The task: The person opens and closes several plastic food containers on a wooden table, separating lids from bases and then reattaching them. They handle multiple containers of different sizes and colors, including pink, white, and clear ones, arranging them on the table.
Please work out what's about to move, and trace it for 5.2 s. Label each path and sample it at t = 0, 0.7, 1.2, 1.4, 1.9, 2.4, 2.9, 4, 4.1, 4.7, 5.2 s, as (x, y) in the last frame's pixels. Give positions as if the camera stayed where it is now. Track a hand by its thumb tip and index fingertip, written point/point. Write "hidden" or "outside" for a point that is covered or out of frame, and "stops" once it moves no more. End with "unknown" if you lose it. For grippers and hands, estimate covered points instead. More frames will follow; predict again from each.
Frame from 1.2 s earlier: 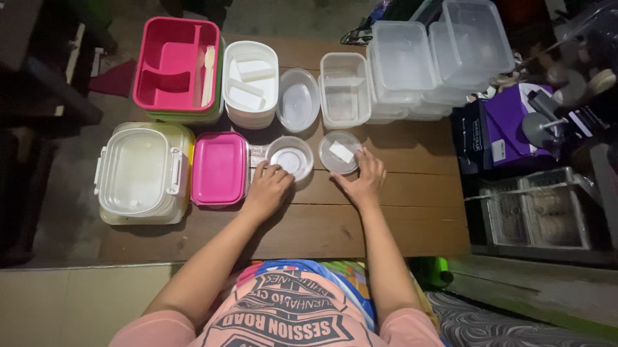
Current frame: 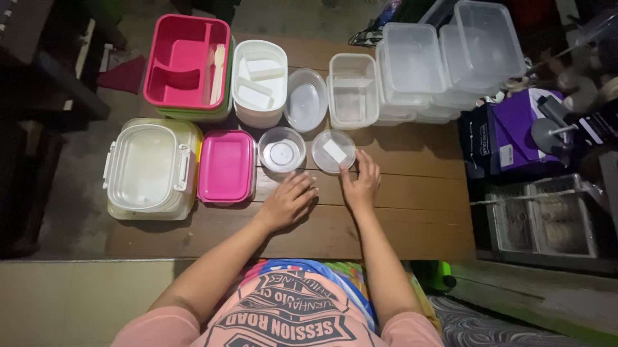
clear rectangular container base: (412, 64) (412, 64) (415, 63) (396, 81) (349, 194) (329, 206) stops
clear rectangular lid: (413, 57) (413, 57) (416, 59) (397, 77) (350, 191) (329, 204) stops
left hand: (310, 205)/(316, 189) (310, 208)/(308, 200) (308, 208)/(307, 200) (309, 208)/(308, 200) (309, 211)/(301, 170) (305, 232)/(302, 178) (303, 230)/(296, 181) (303, 226)/(295, 181) (304, 227)/(295, 182) (302, 230)/(292, 181) (306, 233)/(296, 185)
right hand: (342, 166)/(357, 151) (423, 90)/(407, 101) (417, 93)/(413, 103) (408, 117)/(405, 124) (386, 196)/(380, 193) (362, 203)/(358, 203) (347, 204)/(364, 181) (308, 243)/(288, 190) (308, 242)/(288, 190) (310, 238)/(292, 186) (314, 230)/(293, 179)

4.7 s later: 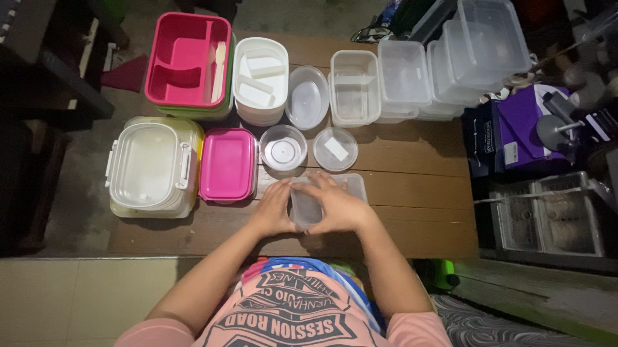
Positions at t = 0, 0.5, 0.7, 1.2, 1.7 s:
clear rectangular lid: (329, 200) (329, 201) (329, 196) (344, 172) (402, 164)
right hand: (312, 237)/(294, 185) (316, 228)/(295, 178) (308, 212)/(299, 181) (351, 164)/(347, 152) (442, 170)/(436, 160)

